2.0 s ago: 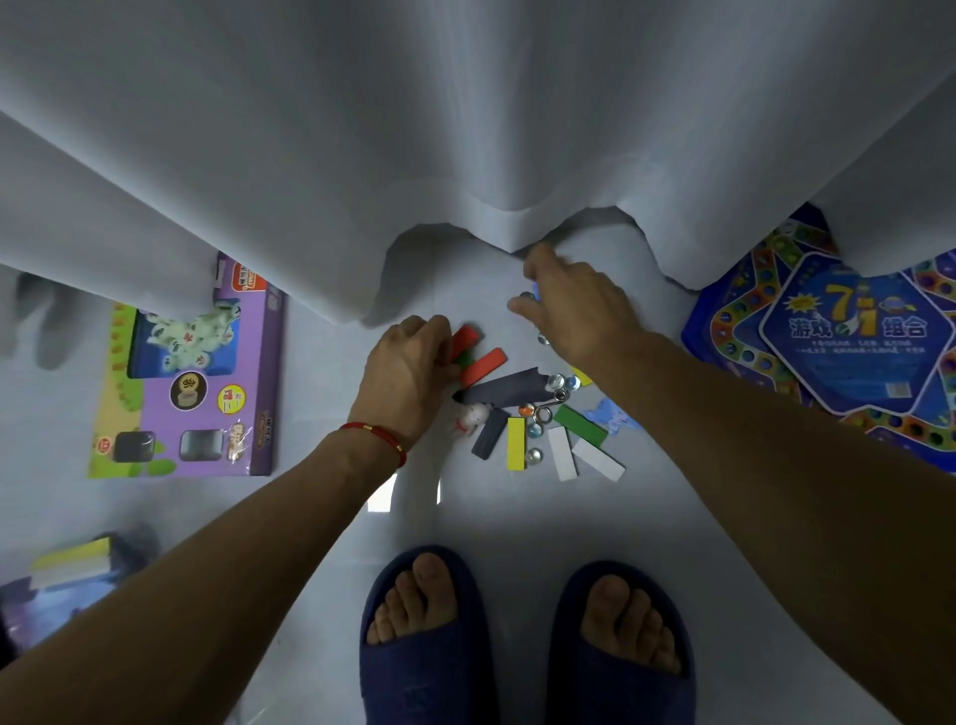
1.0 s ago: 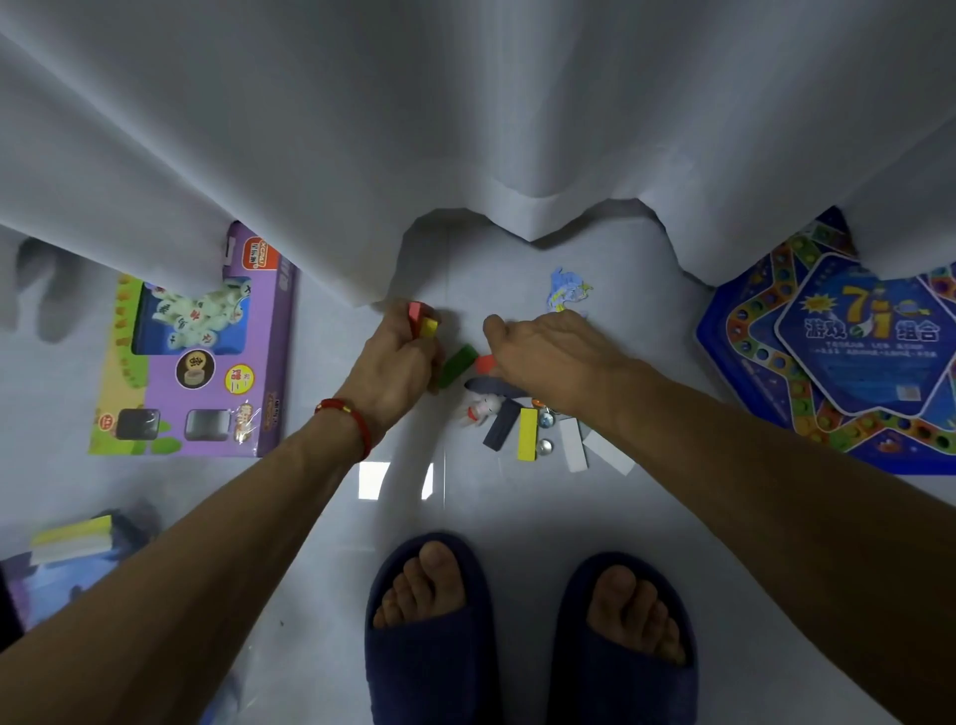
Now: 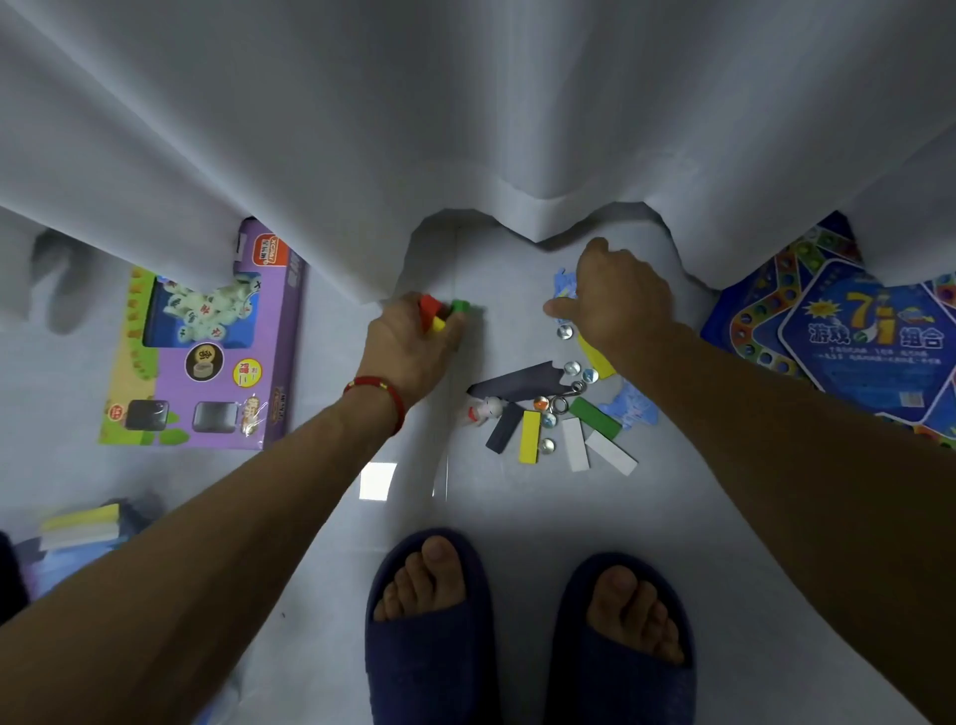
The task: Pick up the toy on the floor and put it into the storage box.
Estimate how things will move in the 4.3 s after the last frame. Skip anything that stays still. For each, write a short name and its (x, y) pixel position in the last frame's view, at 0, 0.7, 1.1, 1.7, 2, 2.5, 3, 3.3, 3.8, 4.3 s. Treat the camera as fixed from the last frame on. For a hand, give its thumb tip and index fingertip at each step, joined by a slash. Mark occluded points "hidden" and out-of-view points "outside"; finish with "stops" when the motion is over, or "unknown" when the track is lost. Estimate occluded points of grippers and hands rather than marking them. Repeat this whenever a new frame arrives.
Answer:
red and yellow blocks: (433, 312) outside hidden hidden hidden hidden hidden hidden hidden hidden
green block: (459, 309) outside hidden hidden hidden hidden hidden hidden hidden hidden
red block: (595, 339) (409, 523) hidden hidden hidden hidden hidden hidden hidden hidden
blue block: (614, 364) (456, 553) hidden hidden hidden hidden hidden hidden hidden hidden
blue and yellow puzzle piece: (565, 286) (265, 520) hidden hidden hidden hidden hidden hidden hidden hidden
black and yellow blocks with small toy: (517, 432) (517, 432) (517, 432) (517, 432) (517, 432) (520, 428) (511, 441) (491, 459) (476, 470) (480, 475)
green and white blocks: (593, 437) (593, 437) (593, 437) (593, 437) (593, 437) (578, 433) (580, 440) (586, 448) (584, 464) (605, 470)
left hand: (464, 307)/(447, 318) outside/(87, 623) unknown
right hand: (548, 303)/(596, 266) (290, 475)/(285, 510) unknown

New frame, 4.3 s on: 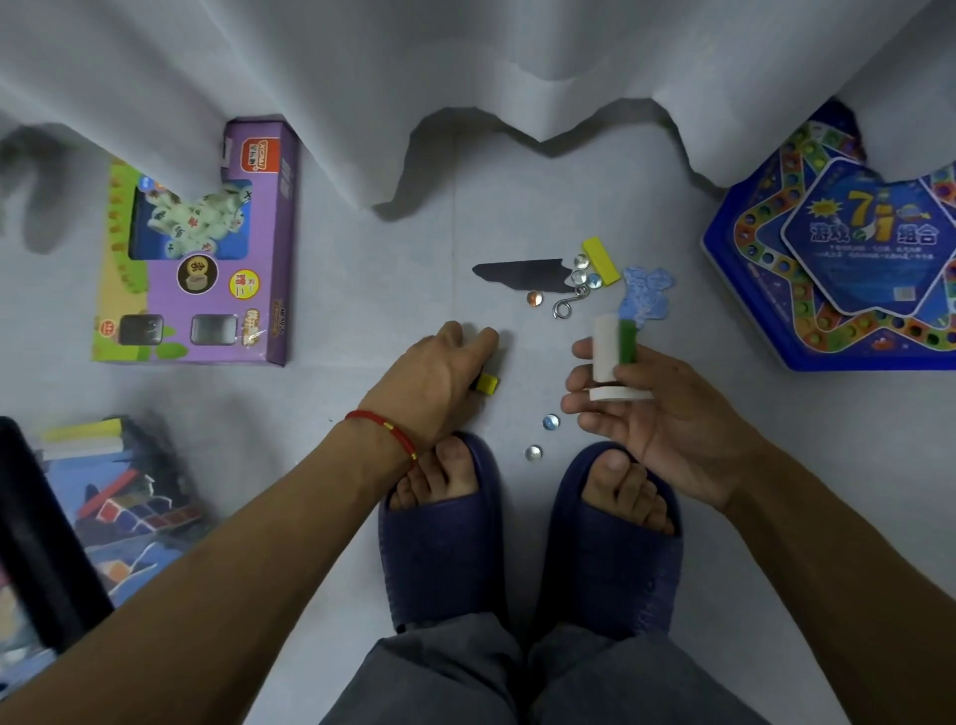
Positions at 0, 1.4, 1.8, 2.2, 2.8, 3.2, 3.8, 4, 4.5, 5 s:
black and yellow blocks with small toy: (485, 384) (469, 366) (461, 373) (454, 379) (358, 468) outside hidden hidden hidden hidden
green and white blocks: (615, 356) (583, 423) (526, 419) (519, 419) (534, 413) hidden hidden hidden hidden hidden
left hand: (469, 387)/(480, 349) (461, 380)/(500, 347) (442, 361)/(479, 352) (438, 367)/(470, 363) (344, 438)/(377, 437) outside outside outside/(64, 495) (512, 365)/(516, 321) (530, 306)/(531, 280)
right hand: (610, 368)/(574, 354) (617, 405)/(621, 427) (553, 434)/(556, 410) (556, 429)/(533, 425) (530, 427)/(547, 435) unknown

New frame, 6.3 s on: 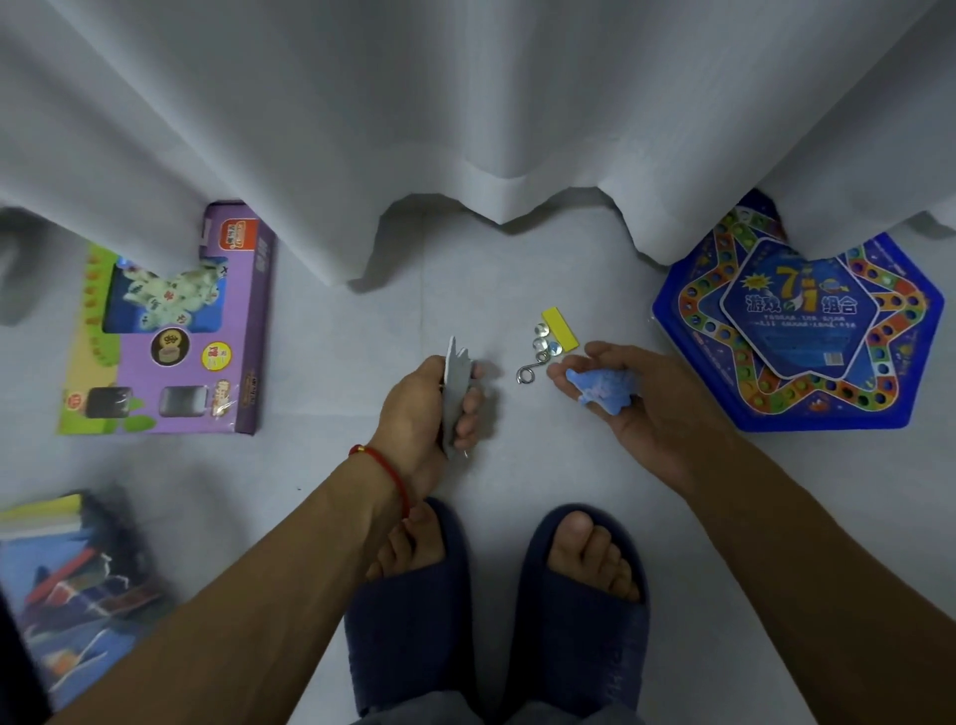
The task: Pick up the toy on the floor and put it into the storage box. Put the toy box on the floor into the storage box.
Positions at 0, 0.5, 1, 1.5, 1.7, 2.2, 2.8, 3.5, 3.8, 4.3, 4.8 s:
long dark puzzle piece: (453, 396) outside outside hidden hidden hidden hidden hidden hidden hidden hidden
light blue puzzle piece: (603, 389) (137, 609) hidden hidden hidden hidden hidden hidden hidden hidden hidden
yellow block: (559, 329) (559, 329) (559, 329) (559, 329) (559, 329) (555, 321) (575, 367) (598, 422) (555, 460) hidden hidden
small metal hook: (529, 372) (529, 372) (529, 372) (529, 372) (529, 372) (531, 367) (494, 404) (420, 432) (372, 450) hidden hidden
cluster of glass marbles: (545, 344) (545, 344) (545, 344) (545, 344) (545, 344) (543, 349) (572, 385) (591, 399) (525, 454) hidden hidden
left hand: (459, 370)/(483, 378) outside unknown
right hand: (620, 346)/(582, 348) (20, 594)/(39, 585) unknown

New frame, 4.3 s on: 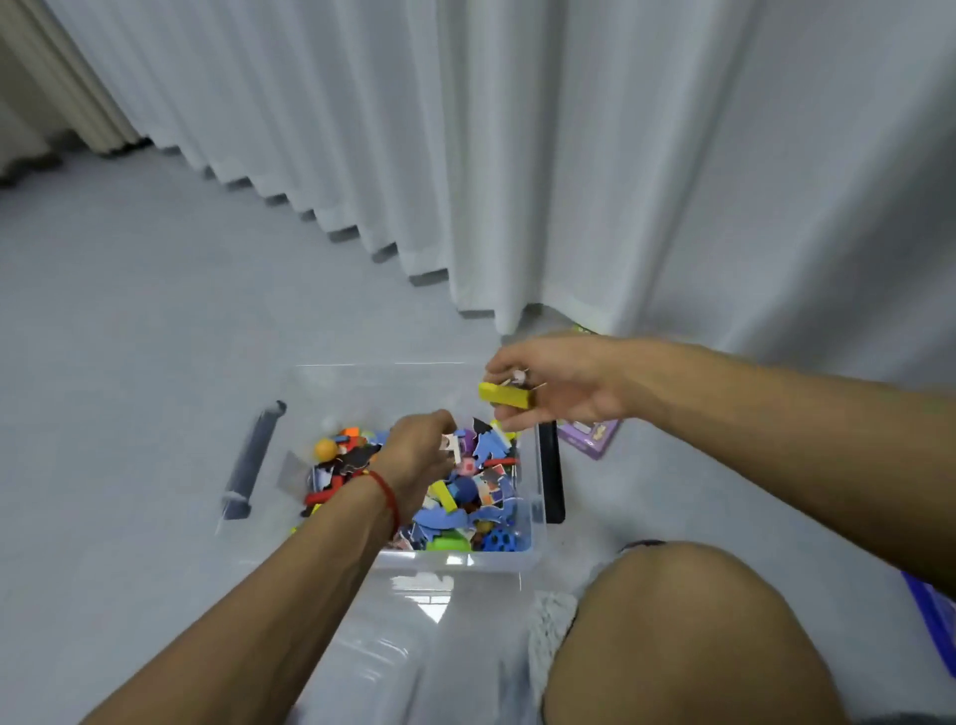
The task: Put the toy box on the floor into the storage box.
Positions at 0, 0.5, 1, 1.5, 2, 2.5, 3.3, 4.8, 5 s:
clear plastic storage box: (396, 466) (396, 466) (396, 466) (396, 466) (396, 466) (400, 465) (587, 431) (690, 423) (693, 431)
purple and green toy box: (590, 426) (590, 426) (597, 383) (558, 335) (367, 477) (782, 455) stops
blue hexagonal game box: (935, 616) (935, 616) (935, 616) (935, 616) (935, 616) (935, 616) (935, 616) outside outside
left hand: (458, 448)/(452, 437) (570, 431)/(556, 380) (565, 430)/(551, 378) (447, 320)/(448, 345) (398, 486)/(400, 471) (396, 529)/(304, 536) (568, 469)/(532, 434) (881, 526)/(832, 499) (940, 495)/(906, 510)
right hand: (489, 370)/(491, 387) (607, 444)/(605, 432) (610, 445)/(608, 426) (602, 382)/(601, 367) (541, 366)/(515, 353) (626, 416)/(601, 411) (806, 518)/(802, 494) outside outside

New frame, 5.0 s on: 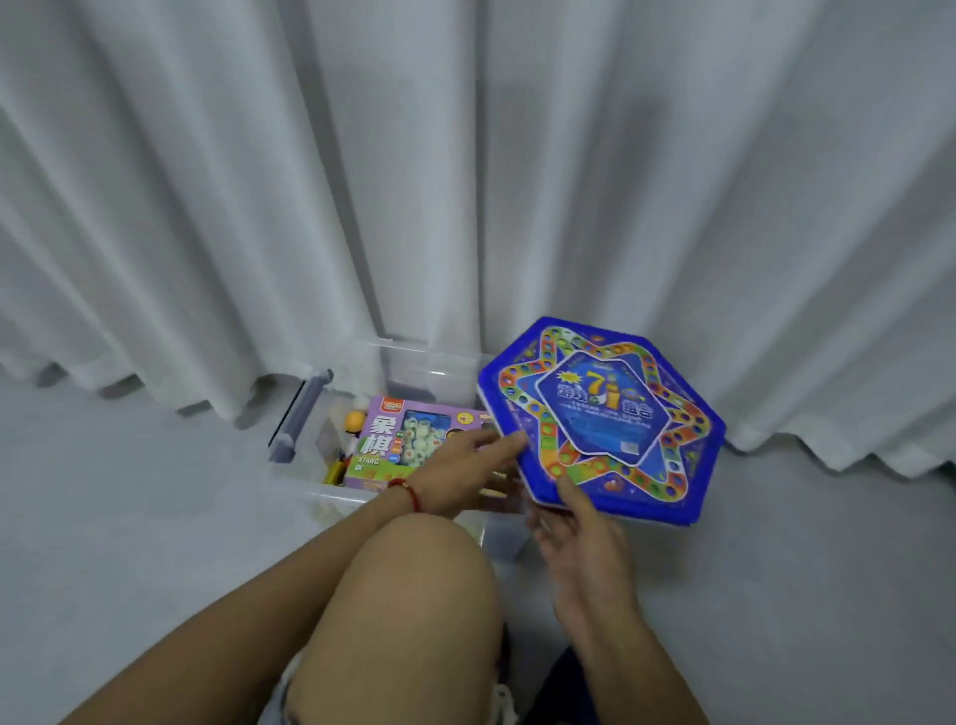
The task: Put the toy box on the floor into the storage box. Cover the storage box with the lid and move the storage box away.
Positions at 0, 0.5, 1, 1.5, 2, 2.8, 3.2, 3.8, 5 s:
clear lid with black handle: outside outside outside outside outside outside (271, 436) (432, 405) (423, 436)
blue hexagonal game box: (602, 419) (446, 435) (437, 442) (423, 454) stops
left hand: (525, 438)/(523, 455) (397, 431)/(396, 441) (379, 445)/(361, 429) (129, 697)/(126, 652) outside outside (333, 404)/(363, 389) (424, 432)/(448, 410) (462, 473)/(457, 431)
right hand: (557, 479)/(557, 475) (455, 497)/(446, 483) (439, 508)/(455, 476) (200, 482)/(208, 481) outside outside (513, 365)/(512, 358) (561, 438)/(566, 430) (538, 467)/(565, 457)

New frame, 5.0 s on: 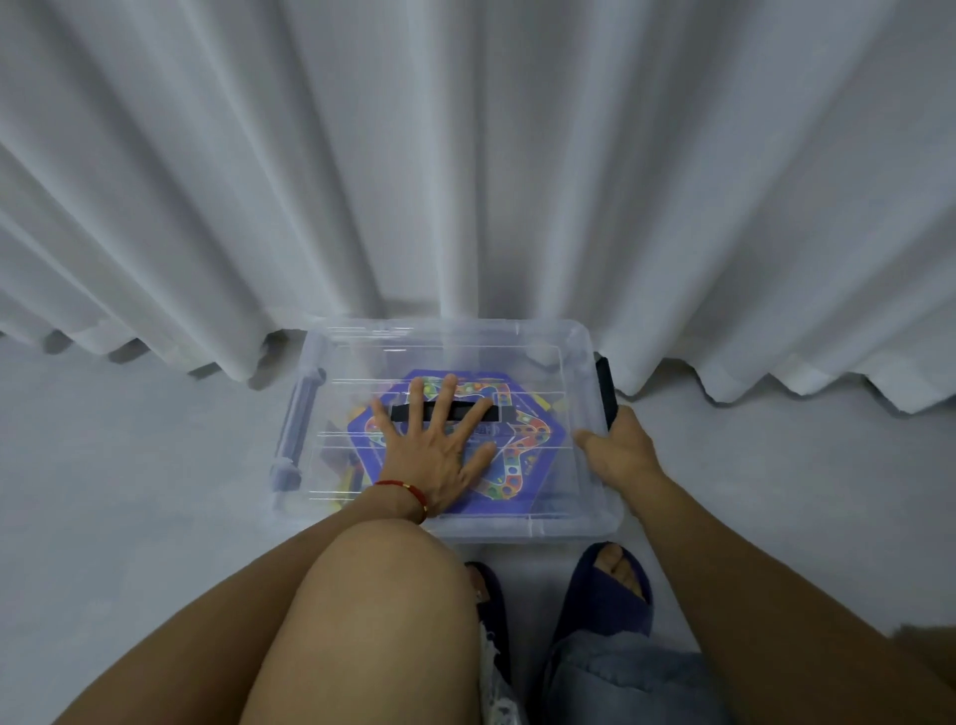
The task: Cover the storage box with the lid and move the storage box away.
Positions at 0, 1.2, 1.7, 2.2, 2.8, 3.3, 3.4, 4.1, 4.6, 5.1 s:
clear plastic storage box: (448, 437) (452, 440) (455, 441) (457, 437) outside hidden hidden hidden hidden outside
clear lid with black handle: (445, 423) (441, 418) (439, 403) (443, 381) hidden hidden hidden hidden hidden hidden
left hand: (491, 442)/(483, 393) (314, 388)/(279, 416) (311, 388)/(290, 407) (307, 393)/(285, 412) unknown
right hand: (576, 430)/(604, 416) (588, 423)/(615, 398) (589, 429)/(600, 415) (592, 417)/(614, 389) unknown

